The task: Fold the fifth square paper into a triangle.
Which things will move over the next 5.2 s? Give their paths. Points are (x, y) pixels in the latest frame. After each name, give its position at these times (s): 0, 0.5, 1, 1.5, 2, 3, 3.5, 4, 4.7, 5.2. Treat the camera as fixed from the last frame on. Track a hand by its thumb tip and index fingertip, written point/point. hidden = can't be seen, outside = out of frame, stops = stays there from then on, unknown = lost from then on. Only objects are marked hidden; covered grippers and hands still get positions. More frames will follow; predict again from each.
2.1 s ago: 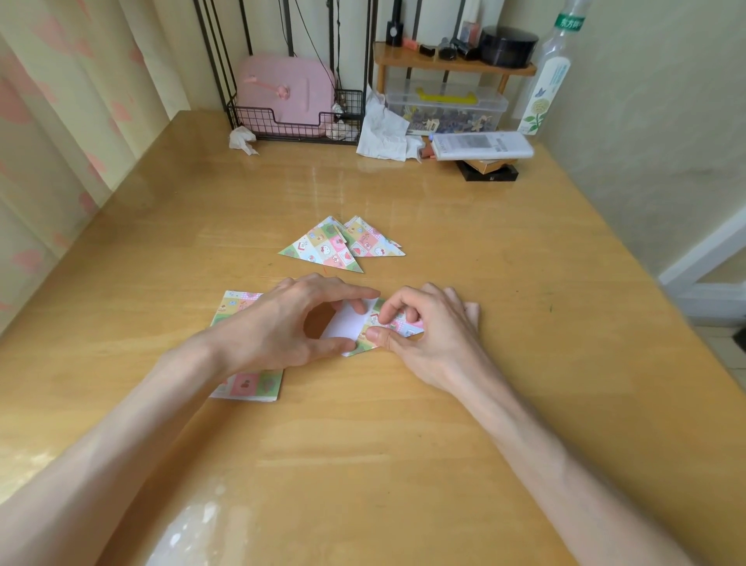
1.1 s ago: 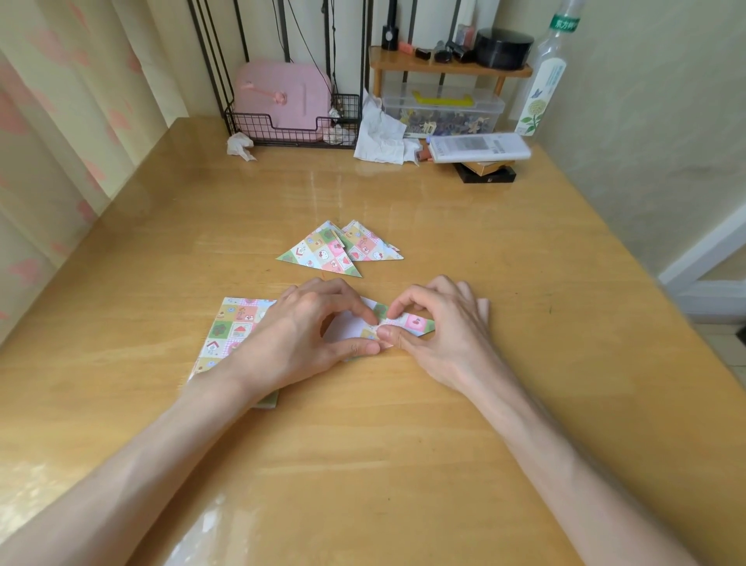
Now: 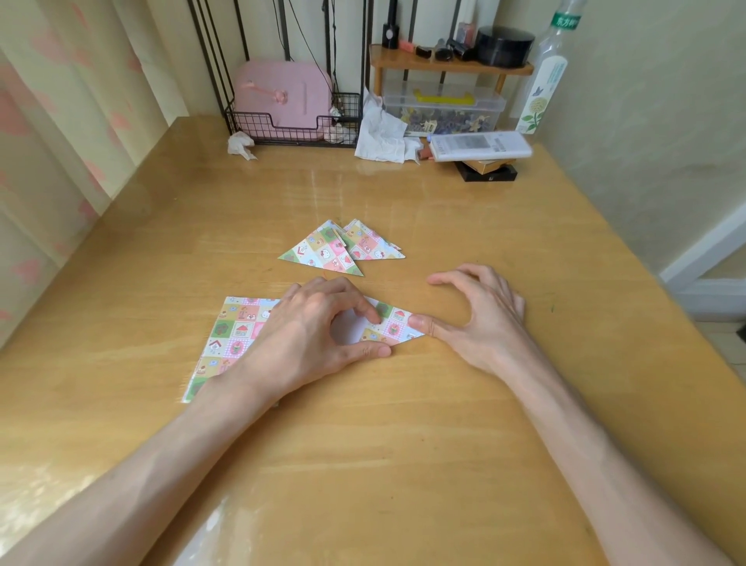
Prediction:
patterned origami paper with white back: (379, 327) (378, 327) (377, 327) (376, 327) (375, 328) (376, 328) (377, 327) (378, 324) (393, 316) (395, 318)
left hand: (395, 350)/(379, 321) (394, 351)/(379, 321) (385, 345)/(378, 321) (378, 352)/(379, 322) (371, 356)/(380, 321) (369, 356)/(380, 322) (368, 358)/(379, 323) (373, 357)/(381, 319) (369, 371)/(384, 328) (380, 348)/(379, 343)
right hand: (409, 320)/(427, 278) (423, 315)/(434, 277) (393, 330)/(415, 277) (375, 339)/(393, 283) (361, 344)/(382, 286) (390, 331)/(413, 276) (417, 317)/(425, 282) (408, 316)/(416, 314) (436, 290)/(434, 283) (422, 292)/(423, 282)

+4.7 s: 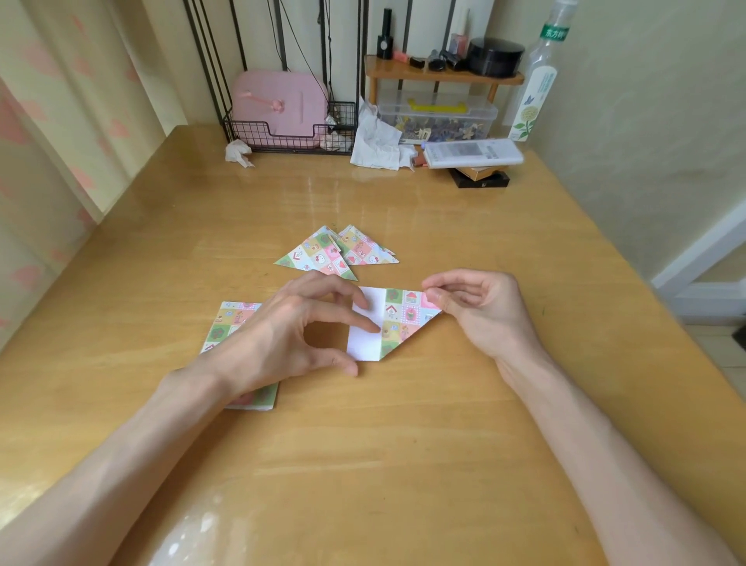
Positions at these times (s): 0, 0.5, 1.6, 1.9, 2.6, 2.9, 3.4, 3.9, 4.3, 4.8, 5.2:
patterned origami paper with white back: (386, 320) (388, 321) (374, 327) (374, 326) (372, 327) stops
left hand: (363, 374)/(377, 331) (374, 351)/(372, 346) (372, 358)/(371, 358) (377, 350)/(369, 355) (376, 350)/(361, 349) (377, 348)/(358, 350) (377, 347)/(356, 353) (375, 345)/(358, 350) (376, 347)/(357, 351) (376, 354)/(360, 348) (368, 356)/(353, 350)
right hand: (429, 294)/(426, 287) (415, 296)/(415, 286) (378, 347)/(375, 332) (384, 345)/(380, 338) (381, 354)/(373, 325) (381, 353)/(373, 326) (381, 353)/(373, 328) (378, 354)/(372, 328) (376, 353)/(370, 329) (372, 353)/(365, 329) (366, 355)/(365, 332)

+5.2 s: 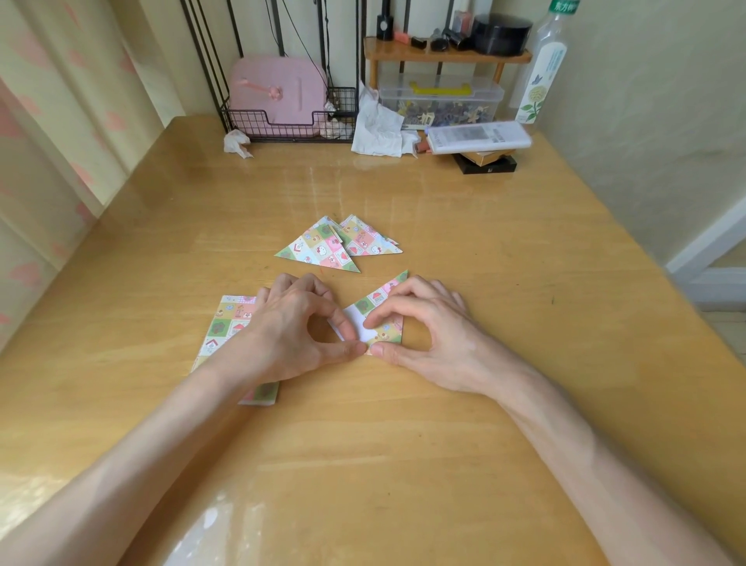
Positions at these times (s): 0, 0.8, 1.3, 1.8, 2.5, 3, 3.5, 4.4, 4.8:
left hand: (371, 349)/(356, 343) (350, 346)/(352, 341) (349, 345)/(355, 339) (348, 339)/(363, 333) (365, 336)/(359, 338) (372, 347)/(362, 337) (376, 345)/(357, 335) (375, 345)/(359, 337) (365, 343)/(362, 338)
right hand: (369, 347)/(368, 324) (356, 345)/(368, 323) (346, 346)/(366, 321) (347, 345)/(367, 322) (363, 350)/(370, 323) (379, 352)/(366, 310) (390, 349)/(367, 308) (378, 348)/(365, 303) (365, 346)/(363, 305)

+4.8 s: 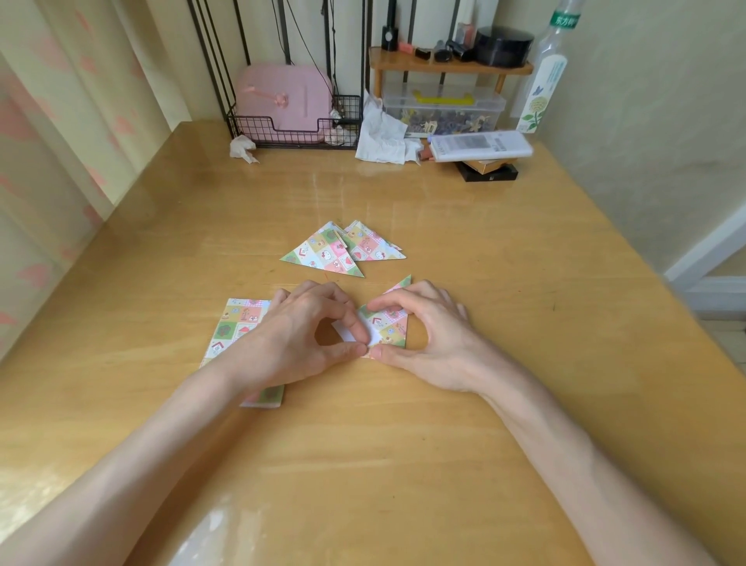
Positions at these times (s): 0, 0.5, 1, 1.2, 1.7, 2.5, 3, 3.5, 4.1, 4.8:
left hand: (369, 347)/(366, 342) (372, 351)/(368, 333) (345, 334)/(365, 331) (347, 344)/(368, 337) (346, 349)/(367, 337) (364, 322)/(326, 335) (364, 325)/(328, 340) (364, 326)/(328, 339) (365, 331)/(336, 315) (369, 329)/(360, 320)
right hand: (370, 350)/(367, 309) (384, 328)/(383, 298) (411, 308)/(405, 276) (411, 315)/(393, 317) (405, 359)/(406, 346) (397, 331)/(411, 341) (389, 333)/(412, 344) (386, 335)/(411, 342) (387, 331)/(386, 328) (366, 332)/(383, 333)

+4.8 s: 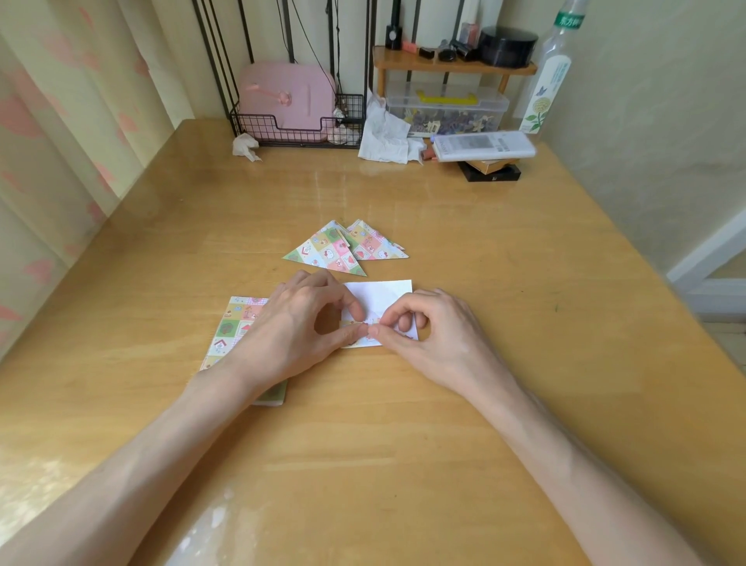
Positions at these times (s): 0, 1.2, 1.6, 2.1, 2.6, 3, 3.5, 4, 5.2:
left hand: (372, 328)/(362, 319) (361, 339)/(363, 314) (332, 317)/(364, 314) (329, 317)/(363, 313) (329, 319)/(364, 314) (347, 325)/(363, 317) (366, 344)/(364, 316) (379, 335)/(361, 315) (369, 341)/(379, 326)
right hand: (369, 331)/(385, 332) (360, 335)/(381, 327) (350, 339)/(379, 329) (342, 341)/(378, 330) (335, 343)/(375, 333) (344, 337)/(380, 329) (362, 332)/(381, 321) (376, 330)/(399, 295) (409, 308)/(393, 295)

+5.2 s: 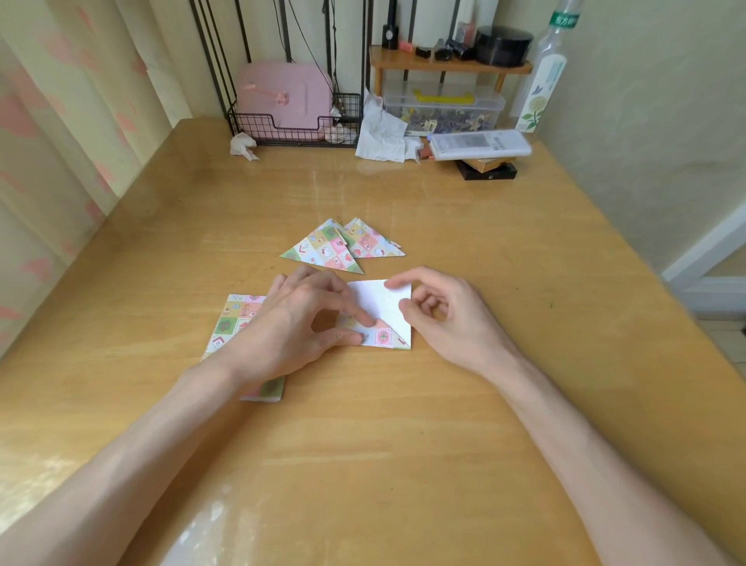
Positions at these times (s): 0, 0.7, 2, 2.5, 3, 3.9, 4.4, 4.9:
patterned origami paper with white back: (379, 314) (396, 306) (393, 318) stops
left hand: (366, 337)/(376, 323) (373, 325)/(375, 324) (370, 314)/(337, 328) (372, 316)/(339, 326) (373, 326)/(373, 313) (336, 307)/(374, 313) (310, 309)/(372, 312) (334, 316)/(373, 313)
right hand: (405, 305)/(390, 292) (383, 328)/(387, 316) (409, 307)/(397, 308) (378, 320)/(401, 313) (376, 321)/(402, 314) (358, 329)/(399, 314) (343, 333)/(394, 308) (358, 325)/(393, 300)

